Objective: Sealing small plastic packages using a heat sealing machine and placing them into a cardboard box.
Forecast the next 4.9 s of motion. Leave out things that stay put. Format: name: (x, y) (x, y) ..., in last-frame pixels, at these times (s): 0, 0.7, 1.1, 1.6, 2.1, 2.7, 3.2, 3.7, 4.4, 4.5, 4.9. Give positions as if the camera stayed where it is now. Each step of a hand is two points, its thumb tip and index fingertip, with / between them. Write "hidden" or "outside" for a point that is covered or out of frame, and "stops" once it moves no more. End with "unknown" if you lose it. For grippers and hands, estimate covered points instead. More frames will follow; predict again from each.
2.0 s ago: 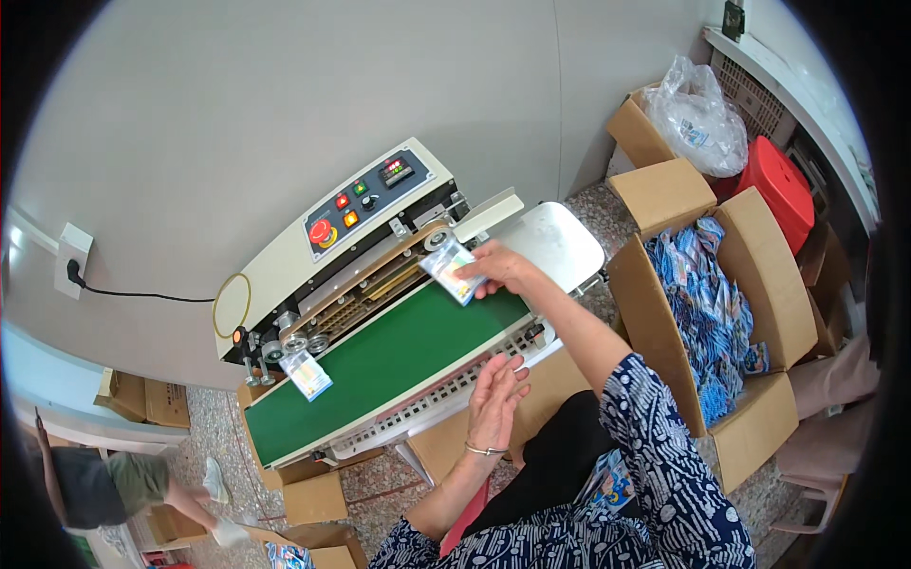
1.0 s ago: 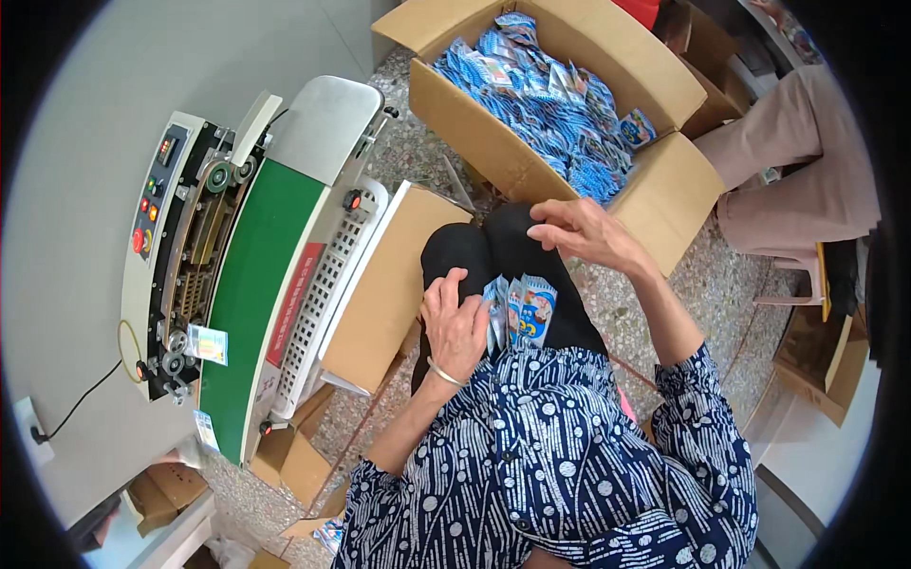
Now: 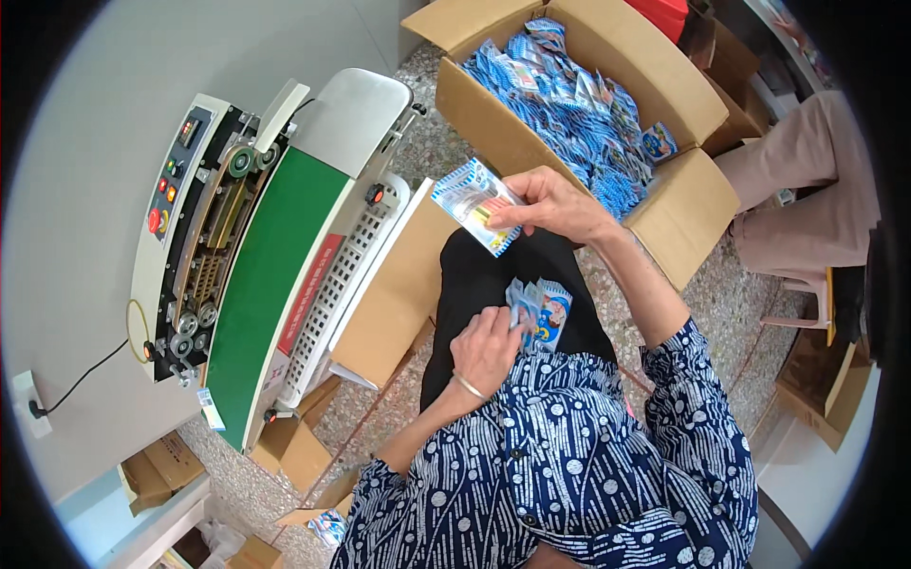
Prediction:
blue and white plastic packet: (477, 208) (351, 128) (295, 136) (286, 166) (188, 382) (188, 382) (188, 382) (188, 382) hidden hidden hidden
blue and white plastic packet: (521, 306) (416, 261) (390, 267) (396, 274) (306, 217) (295, 199) (255, 154) (222, 342) stops
left hand: (515, 326)/(505, 314) (419, 265)/(408, 240) (399, 276)/(393, 257) (401, 279)/(402, 261) (328, 229)/(324, 210) (325, 221)/(299, 214) (372, 271)/(344, 257) (415, 275)/(396, 254) (523, 318)/(506, 307) (517, 313)/(505, 308) (524, 314)/(510, 291)
right hand: (493, 221)/(491, 221) (366, 137)/(366, 138) (304, 141)/(308, 141) (288, 172)/(296, 170) (323, 192)/(339, 199) (335, 193)/(338, 197) (290, 157)/(301, 157) (283, 163)/(294, 142) (568, 274)/(573, 276) (559, 304)/(569, 309) (535, 301)/(536, 306)

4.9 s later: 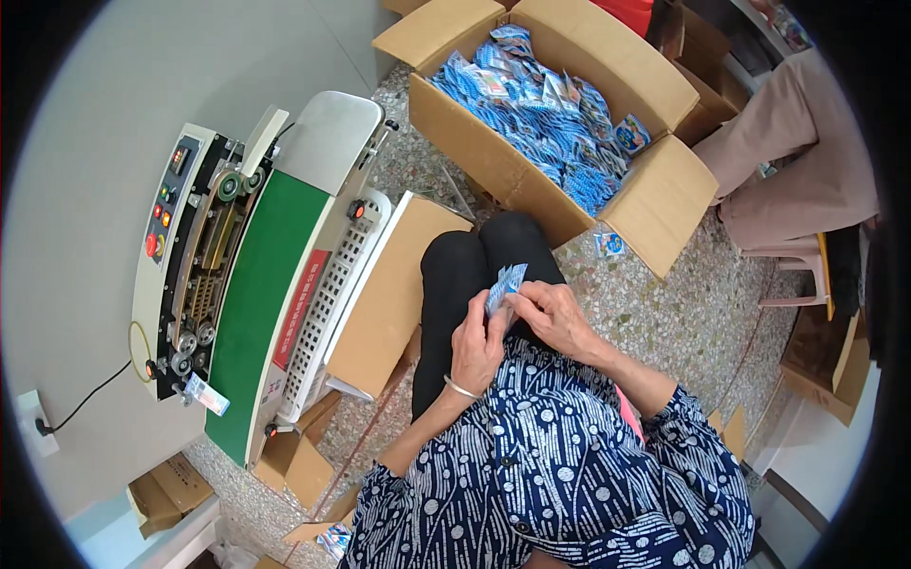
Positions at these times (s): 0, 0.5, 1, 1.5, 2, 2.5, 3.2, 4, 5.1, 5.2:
blue and white plastic packet: hidden (460, 263) (429, 245) (385, 218) (276, 163) (258, 190) (217, 299) (217, 299) hidden hidden
blue and white plastic packet: hidden hidden (404, 258) (358, 244) (319, 266) (307, 258) (266, 197) (253, 207) (180, 370) (180, 370)
blue and white plastic packet: hidden hidden hidden (290, 274) (237, 297) (229, 285) (172, 247) (221, 260) (192, 184) (194, 187)
left hand: (505, 314)/(490, 293) (456, 273)/(443, 249) (430, 268)/(415, 246) (365, 259)/(350, 244) (322, 287)/(307, 273) (315, 276)/(302, 264) (281, 231)/(273, 221) (306, 262)/(299, 250) (346, 275)/(344, 256) (350, 276)/(348, 257)
right hand: (513, 300)/(515, 306) (488, 275)/(483, 262) (457, 259)/(451, 253) (411, 225)/(402, 224) (297, 162)/(301, 166) (273, 189)/(279, 187) (290, 193)/(297, 201) (263, 200)/(278, 198) (273, 174)/(279, 175) (271, 180)/(280, 177)

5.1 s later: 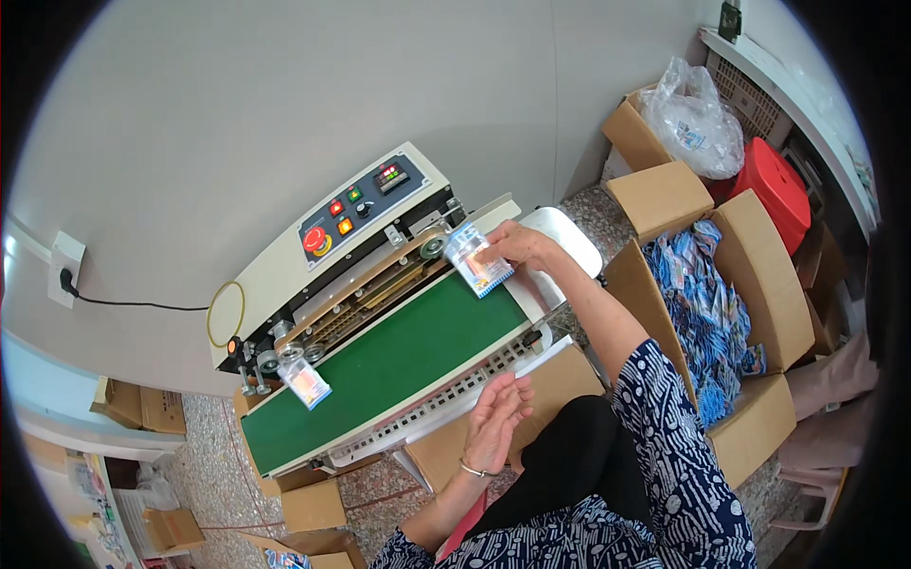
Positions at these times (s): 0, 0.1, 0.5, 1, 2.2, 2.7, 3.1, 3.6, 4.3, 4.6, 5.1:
blue and white plastic packet: (478, 259) (476, 263) (587, 385) (587, 385) (587, 385) hidden hidden hidden hidden hidden hidden
blue and white plastic packet: hidden hidden hidden hidden hidden hidden hidden hidden (692, 443) (669, 428) (625, 362)
blue and white plastic packet: hidden hidden hidden hidden hidden hidden hidden hidden hidden (607, 389) (562, 366)
left hand: (509, 395)/(513, 375) (512, 398)/(515, 378) (534, 406)/(537, 390) (600, 429)/(605, 416) (606, 436)/(613, 422) (634, 401)/(631, 365) (697, 331)/(678, 287) (687, 408)/(688, 361) (649, 422)/(646, 383) (624, 416)/(618, 379) (562, 386)/(548, 353)
right hand: (476, 253)/(479, 256) (469, 256)/(476, 257) (440, 276)/(449, 274) (712, 258)/(716, 263) (698, 239)/(699, 235) (741, 217)/(740, 217) (685, 300)/(685, 296) (730, 395)/(731, 369) (670, 420)/(659, 410) (655, 406)/(641, 407) (617, 353)/(606, 345)

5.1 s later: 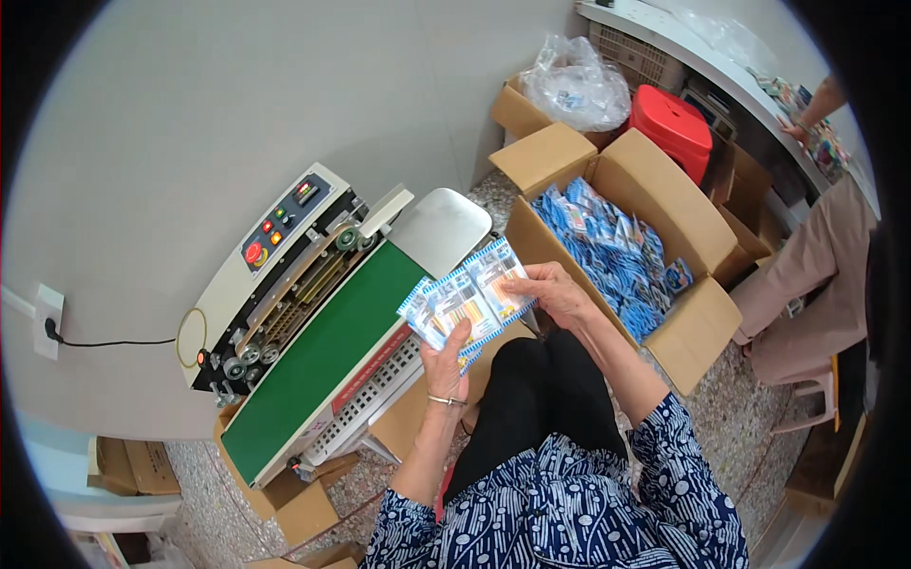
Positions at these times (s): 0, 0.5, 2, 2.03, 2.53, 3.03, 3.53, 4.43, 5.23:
blue and white plastic packet: (501, 280) (438, 253) (328, 298) (328, 298) (328, 298) (328, 298) (328, 298) hidden hidden
blue and white plastic packet: (464, 309) (436, 340) (397, 313) (399, 311) (416, 285) (399, 233) (367, 273) (275, 357) (275, 357)
blue and white plastic packet: (433, 319) (394, 338) (356, 311) (359, 308) (366, 291) (366, 318) (376, 311) (377, 266) (360, 261)
blue and white plastic packet: hidden hidden hidden hidden hidden hidden hidden (393, 314) (405, 333)
left hand: (467, 323)/(451, 302) (435, 352)/(425, 335) (402, 323)/(393, 309) (401, 320)/(393, 307) (406, 303)/(395, 291) (398, 329)/(394, 319) (414, 326)/(411, 317) (409, 300)/(402, 289) (414, 323)/(418, 314)
right hand: (507, 284)/(500, 283) (447, 255)/(443, 261) (388, 261)/(400, 268) (396, 266)/(407, 274) (419, 288)/(418, 291) (400, 237)/(399, 236) (372, 273)/(378, 267) (405, 281)/(402, 282) (369, 267)/(376, 266)

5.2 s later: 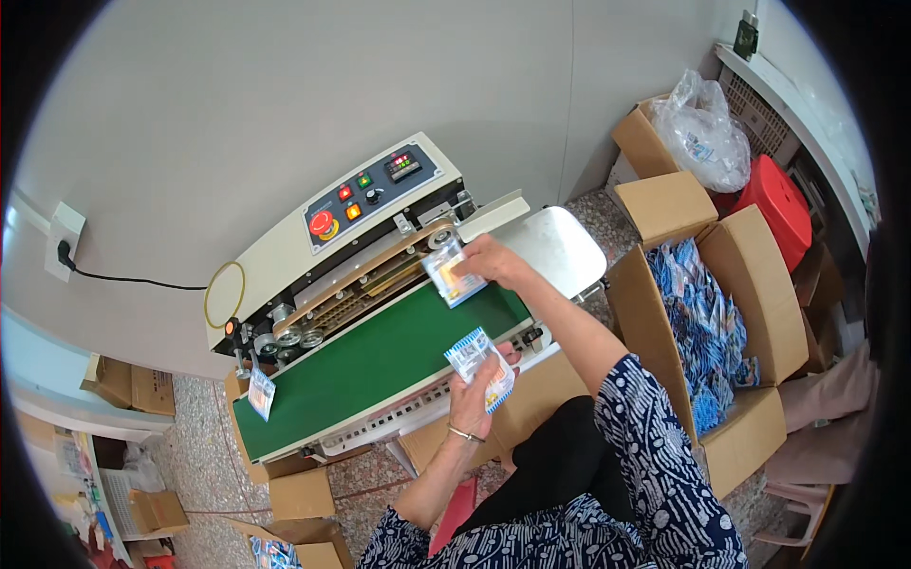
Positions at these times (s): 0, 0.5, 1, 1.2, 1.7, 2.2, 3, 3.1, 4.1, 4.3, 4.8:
blue and white plastic packet: (454, 272) (304, 364) (304, 364) (304, 364) (304, 364) hidden hidden hidden hidden hidden hidden
blue and white plastic packet: (481, 367) (485, 320) (492, 246) (486, 247) (472, 257) (399, 303) (399, 303) hidden hidden hidden hidden
blue and white plastic packet: (747, 373) (747, 373) (747, 373) (747, 373) (747, 373) (747, 373) (751, 371) (746, 371) (756, 385) (737, 395) (627, 380)
left hand: (494, 358)/(498, 346) (466, 301)/(490, 288) (544, 395)/(553, 380) (564, 415)/(570, 398) (567, 424)/(568, 400) (557, 425)/(556, 400) (604, 424)/(611, 406) (603, 424)/(610, 406) (712, 425)/(733, 383) (712, 401)/(730, 371) (632, 391)/(635, 380)
right hand: (453, 271)/(460, 270) (496, 326)/(494, 327) (490, 252)/(495, 255) (481, 254)/(492, 252) (464, 264)/(475, 267) (422, 296)/(440, 284) (753, 364)/(754, 361) (746, 368)/(746, 364) (761, 376)/(766, 367) (744, 384)/(746, 376) (731, 355)/(744, 335)

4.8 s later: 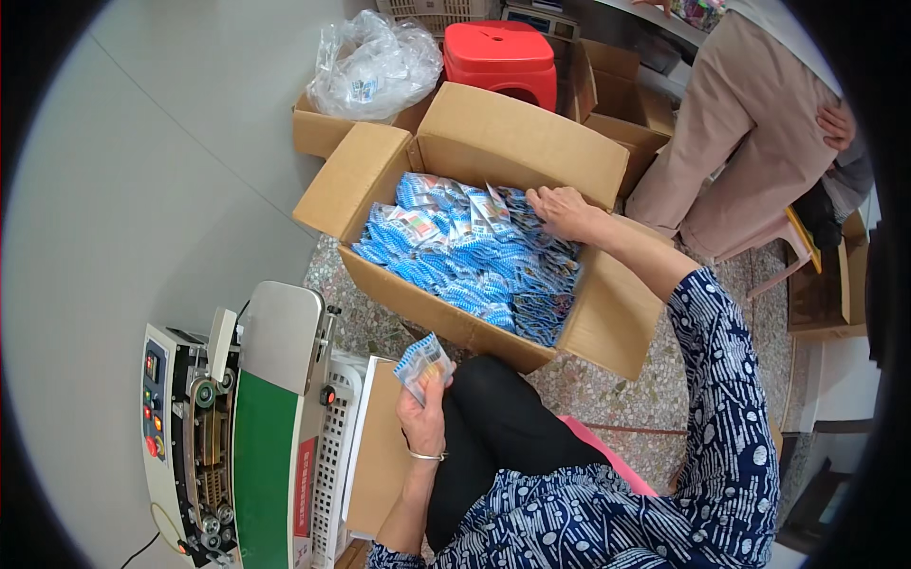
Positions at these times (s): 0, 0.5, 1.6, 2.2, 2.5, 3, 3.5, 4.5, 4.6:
blue and white plastic packet: (424, 367) (434, 370) (434, 336) (427, 444) (431, 452) (375, 468) (369, 450) (374, 448) (376, 447)
bunch of blue plastic packets: (518, 208) (518, 211) (503, 308) (465, 470) (477, 458) (468, 464) stops
bunch of blue plastic packets: hidden hidden (473, 210) (473, 210) (473, 210) (473, 210) (474, 204) (438, 192) (438, 192)
left hand: (436, 373)/(434, 359) (444, 377)/(442, 365) (443, 350)/(445, 331) (434, 461)/(434, 446) (434, 468)/(438, 451) (372, 477)/(373, 464) (367, 458)/(363, 442) (368, 453)/(371, 439) (369, 452)/(371, 438)
right hand: (542, 228)/(539, 200) (529, 217)/(521, 206) (539, 309)/(528, 296) (462, 476)/(465, 464) (446, 473)/(446, 459) (526, 234)/(522, 249) (502, 206)/(495, 194) (472, 201)/(475, 189) (472, 201)/(474, 189)

